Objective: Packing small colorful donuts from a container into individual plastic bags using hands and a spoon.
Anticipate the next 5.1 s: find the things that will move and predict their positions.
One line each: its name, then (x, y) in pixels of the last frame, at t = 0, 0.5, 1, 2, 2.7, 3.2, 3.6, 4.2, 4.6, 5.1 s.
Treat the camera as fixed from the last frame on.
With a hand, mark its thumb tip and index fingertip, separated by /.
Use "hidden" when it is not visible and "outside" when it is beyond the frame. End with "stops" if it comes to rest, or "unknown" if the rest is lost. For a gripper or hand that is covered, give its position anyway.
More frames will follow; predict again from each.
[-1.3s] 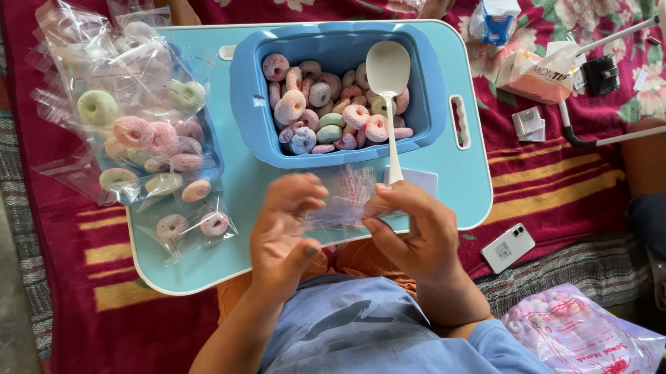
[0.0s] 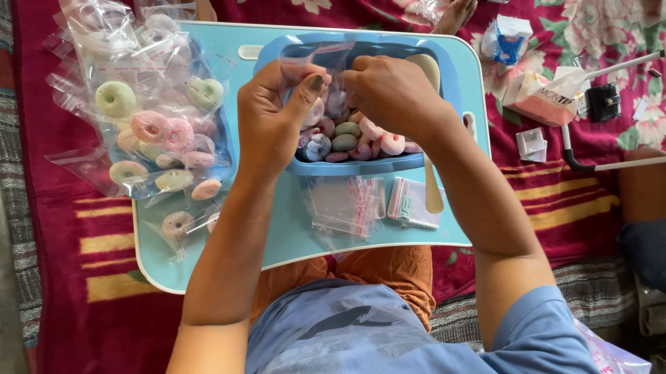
pale lavender donut: hidden (407, 48) (396, 53) (373, 86) (360, 96) (349, 90) (346, 96) (341, 104) (333, 109) (338, 103)
small clear plastic bag: (328, 75) (341, 77) (352, 97) (345, 101) (340, 109) (338, 96) (341, 100) (344, 92) stops
left hand: (321, 77)/(324, 76) (340, 91)/(340, 85) (350, 104)/(346, 98) (348, 104)/(348, 87) (349, 114)/(350, 85) (360, 101)/(348, 89) (363, 109)/(351, 84) (358, 106)/(345, 62) stops
right hand: (355, 90)/(359, 97) (403, 63)/(403, 47) (398, 62)/(406, 47) (380, 94)/(384, 83) (355, 104)/(370, 88) (362, 128)/(356, 86) (347, 119)/(340, 105) (362, 106)/(351, 91) (359, 108)/(343, 102) (378, 86)/(365, 93)

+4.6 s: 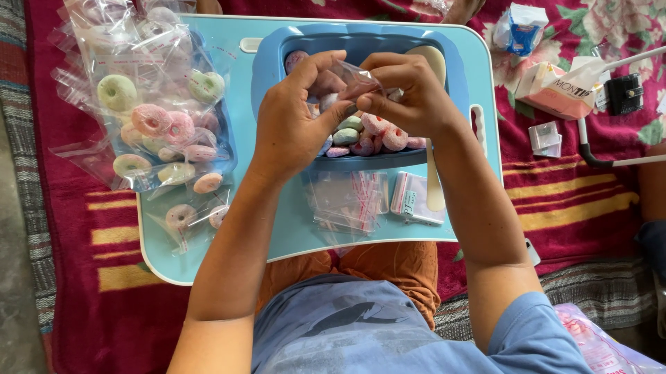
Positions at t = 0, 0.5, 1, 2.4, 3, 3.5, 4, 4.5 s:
pale lavender donut: (333, 103) (338, 97) (290, 107) (163, 152) (152, 151) stops
small clear plastic bag: (343, 86) (347, 84) (293, 96) (160, 144) (150, 143) stops
small clear plastic bag: hidden hidden hidden hidden (356, 202) (358, 201) (380, 149) (354, 74)
blue plastic container of donuts: (359, 98) (359, 98) (359, 98) (351, 107) stops
white plastic spoon: (430, 104) (430, 104) (430, 104) (413, 117) (416, 116) stops
left hand: (358, 100)/(343, 56) (353, 100)/(342, 58) (296, 110)/(281, 85) (154, 123)/(35, 65) (342, 203)/(352, 185) (334, 195)/(336, 200) (360, 132)/(362, 133) (347, 60)/(355, 63)
right hand: (358, 101)/(342, 96) (378, 78)/(365, 86) (419, 55)/(385, 50) (372, 36)/(367, 36) (367, 46)/(365, 38) (364, 50)/(363, 44) (367, 43)/(364, 40) (375, 60)/(366, 33)

